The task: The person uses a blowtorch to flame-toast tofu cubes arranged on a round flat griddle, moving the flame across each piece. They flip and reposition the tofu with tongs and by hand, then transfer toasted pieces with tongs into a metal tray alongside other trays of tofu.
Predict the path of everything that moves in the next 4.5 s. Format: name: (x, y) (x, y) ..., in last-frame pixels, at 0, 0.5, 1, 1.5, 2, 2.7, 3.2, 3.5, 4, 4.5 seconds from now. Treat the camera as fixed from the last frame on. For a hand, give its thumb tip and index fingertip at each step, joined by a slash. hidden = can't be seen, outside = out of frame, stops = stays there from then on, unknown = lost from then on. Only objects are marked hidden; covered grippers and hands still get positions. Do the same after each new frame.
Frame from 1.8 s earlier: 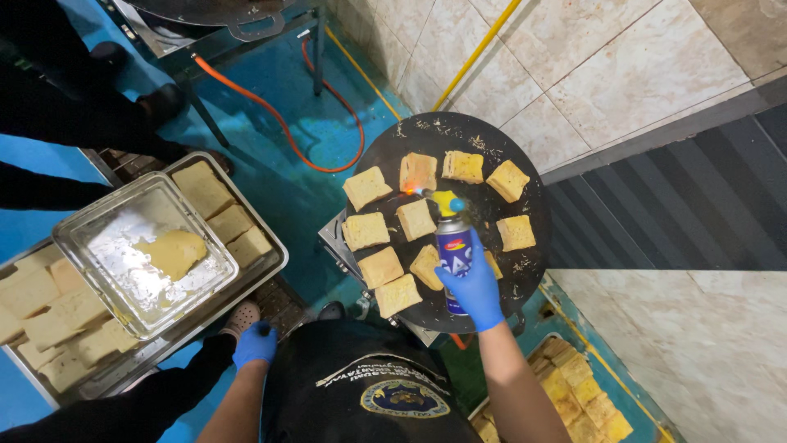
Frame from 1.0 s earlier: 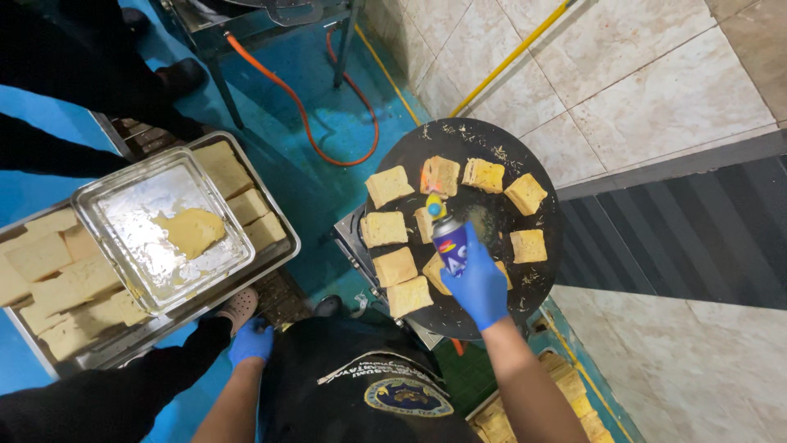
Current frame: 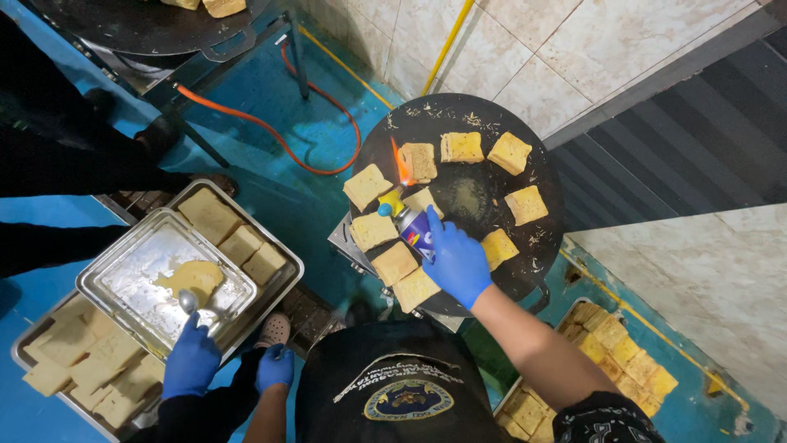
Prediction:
gas canister blowtorch: (416, 228) (422, 235) (481, 265) (491, 281) (487, 260) (485, 260) (486, 286) (472, 263) (444, 291) (409, 275)
left hand: (291, 342)/(283, 337) (297, 340)/(287, 334) (311, 332)/(301, 327) (315, 329)/(305, 323) (312, 330)/(304, 324) (305, 333)/(296, 328) (300, 331)/(292, 325) (296, 329)/(285, 321) (305, 330)/(297, 326) (297, 333)/(287, 327)
right hand: (428, 258)/(432, 205) (432, 268)/(441, 214) (468, 292)/(496, 241) (479, 310)/(501, 256) (471, 287)/(499, 237) (469, 285)/(497, 242) (469, 308)/(493, 265) (456, 286)/(481, 247) (454, 318)/(459, 263) (429, 309)/(423, 255)

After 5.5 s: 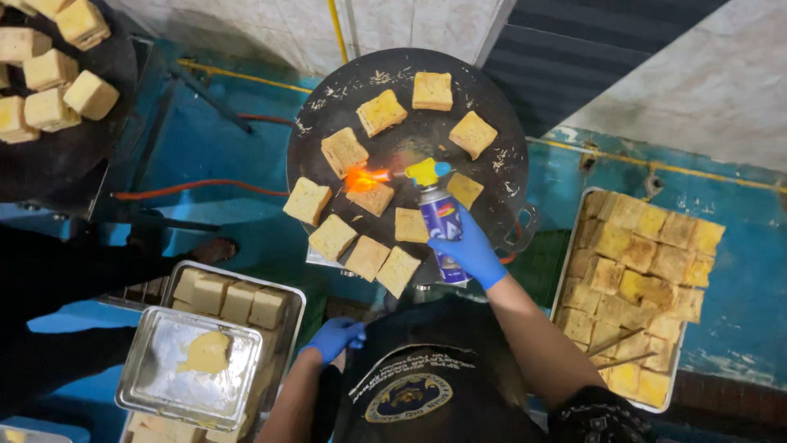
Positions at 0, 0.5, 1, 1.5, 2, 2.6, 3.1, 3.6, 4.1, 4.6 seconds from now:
gas canister blowtorch: (440, 219) (455, 266) (517, 374) (478, 412) outside outside outside stops
metal tongs: (617, 351) (617, 351) (617, 351) (617, 351) (617, 351) (617, 351) (598, 335) (583, 322) (570, 311) (486, 238)
left hand: (366, 325)/(367, 333) (457, 307)/(450, 273) (475, 388)/(485, 353) (434, 392)/(462, 376) (452, 426)/(507, 410) (353, 265)/(357, 233) (335, 307)/(327, 279) (349, 352)/(330, 325) (394, 261)/(387, 244) (408, 231)/(403, 199)
right hand: (433, 242)/(449, 201) (439, 303)/(475, 256) (494, 387)/(512, 386) (468, 411)/(468, 408) outside outside (531, 344)/(546, 344) (526, 311)/(546, 317) (548, 310)/(539, 330) (500, 246)/(513, 252)

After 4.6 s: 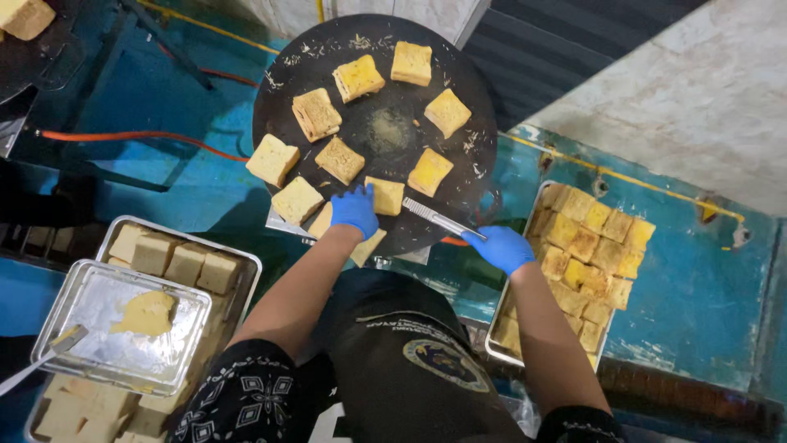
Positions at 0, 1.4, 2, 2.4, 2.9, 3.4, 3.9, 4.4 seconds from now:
metal tongs: (448, 223) (463, 328) (512, 344) (546, 346) (550, 357) (561, 370) (449, 258) (387, 244)
toasted tofu cube: (385, 196) (498, 287) (576, 324) (608, 325) (610, 317) stops
toasted tofu cube: (430, 172) (430, 172) (430, 172) (430, 172) (430, 172) (430, 172) (430, 172) (416, 180)
left hand: (372, 212)/(369, 180) (381, 267)/(392, 241) (355, 280)/(368, 255) (359, 291)/(370, 265) (386, 315)/(393, 287) (418, 320)/(424, 292) (380, 190)/(381, 179) (385, 175)/(392, 158)
right hand: (459, 233)/(470, 240) (442, 351)/(443, 348) (484, 346)/(476, 350) (518, 349)/(507, 355) (521, 364)/(515, 376) (542, 382)/(541, 406) (450, 289)/(446, 298) (370, 266)/(368, 264)

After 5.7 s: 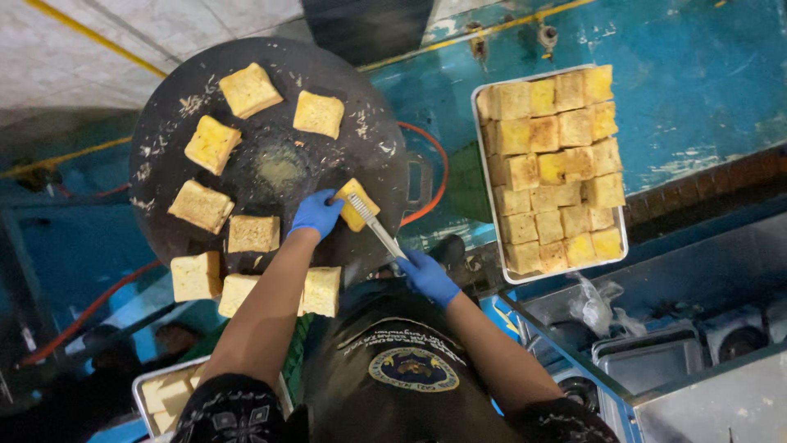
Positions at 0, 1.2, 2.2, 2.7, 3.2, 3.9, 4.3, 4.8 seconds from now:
metal tongs: (380, 230) (527, 230) (446, 192) (385, 115) (396, 107) (444, 193) (497, 258) (485, 242)
toasted tofu cube: (355, 204) (546, 200) (577, 198) stops
toasted tofu cube: (318, 114) (318, 114) (318, 114) (318, 114) (327, 105) (421, 159) (512, 223) (499, 208)
left hand: (346, 197)/(338, 187) (394, 258)/(397, 247) (432, 242)/(432, 234) (405, 240)/(401, 232) (411, 247)/(408, 237) (404, 267)/(404, 257) stops
right hand: (393, 256)/(390, 246) (526, 245)/(527, 250) (466, 218)/(459, 215) (400, 124)/(406, 134) (413, 115)/(420, 122) (461, 219)/(457, 210) (495, 279)/(489, 279) (486, 260)/(481, 265)

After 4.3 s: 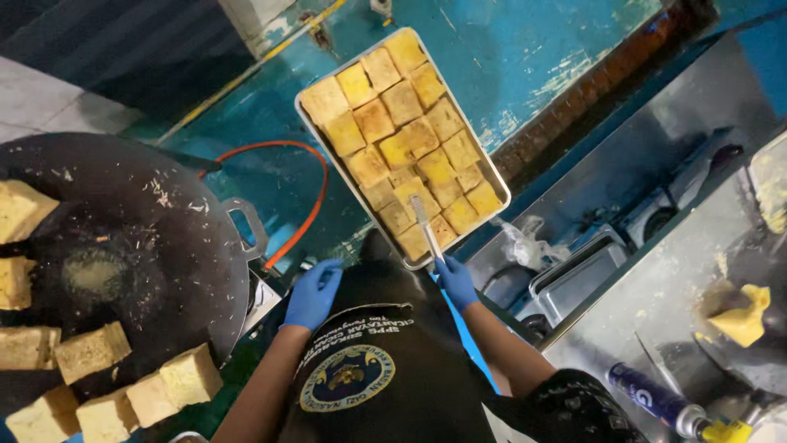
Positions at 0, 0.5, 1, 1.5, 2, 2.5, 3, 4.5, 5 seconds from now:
metal tongs: (428, 230) (411, 220) (434, 211) (374, 175) (194, 96) (188, 85) (187, 132) (298, 172) (413, 237)
toasted tofu cube: (416, 198) (407, 186) (410, 182) stops
toasted tofu cube: (22, 210) (22, 210) (22, 210) (22, 210) (22, 210) (22, 210) (30, 209) (225, 178) (400, 211)
left hand: (338, 276)/(338, 265) (340, 280)/(341, 270) (368, 269)/(367, 257) (370, 246)/(366, 236) (350, 246)/(345, 238) (357, 263)/(354, 254) (360, 266)/(356, 256) (344, 270)/(341, 259) (326, 297)/(327, 284)
right hand: (431, 252)/(429, 252) (416, 237)/(417, 242) (438, 231)/(437, 240) (400, 193)/(402, 209) (218, 96)/(244, 103) (196, 74)/(214, 71) (203, 127)/(212, 122) (322, 186)/(325, 179) (419, 257)/(421, 255)

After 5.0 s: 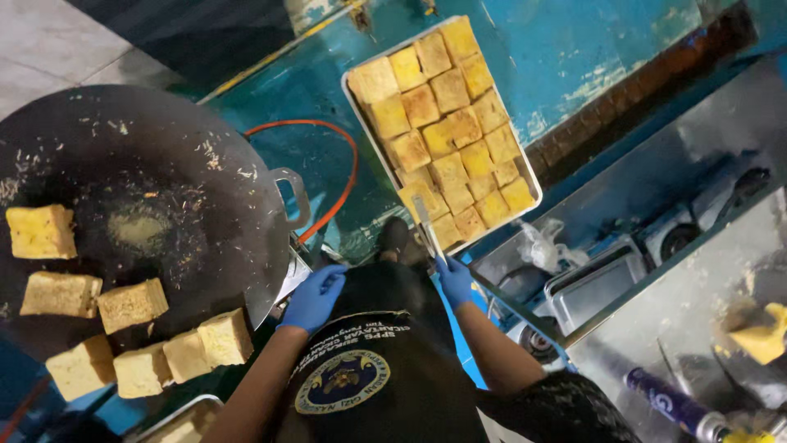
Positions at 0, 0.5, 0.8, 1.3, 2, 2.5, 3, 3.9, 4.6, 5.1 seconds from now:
metal tongs: (429, 230) (456, 212) (448, 225) (457, 198) (320, 113) (320, 141) (408, 194) (504, 201) (515, 204) (544, 192)
toasted tofu cube: (422, 202) (444, 195) (436, 204) hidden hidden hidden hidden (419, 183) stops
browned tofu cube: (132, 305) (132, 305) (132, 305) (132, 305) (132, 305) (240, 218) (353, 196) (492, 177) (496, 175) (505, 166)
left hand: (340, 280)/(342, 268) (365, 273)/(368, 260) (369, 273)/(371, 261) (384, 251)/(382, 240) (341, 217)/(332, 208) (309, 184)/(269, 183) (344, 234)/(323, 215) (342, 254)/(335, 243) (368, 248)/(361, 238) (375, 239)/(368, 229)
right hand: (434, 250)/(435, 248) (451, 228)/(456, 233) (448, 239)/(444, 248) (456, 234)/(458, 228) (335, 100)/(346, 98) (332, 134)/(341, 134) (433, 206)/(434, 212) (508, 210)/(504, 216) (516, 211)/(512, 229) (542, 227)/(549, 224)

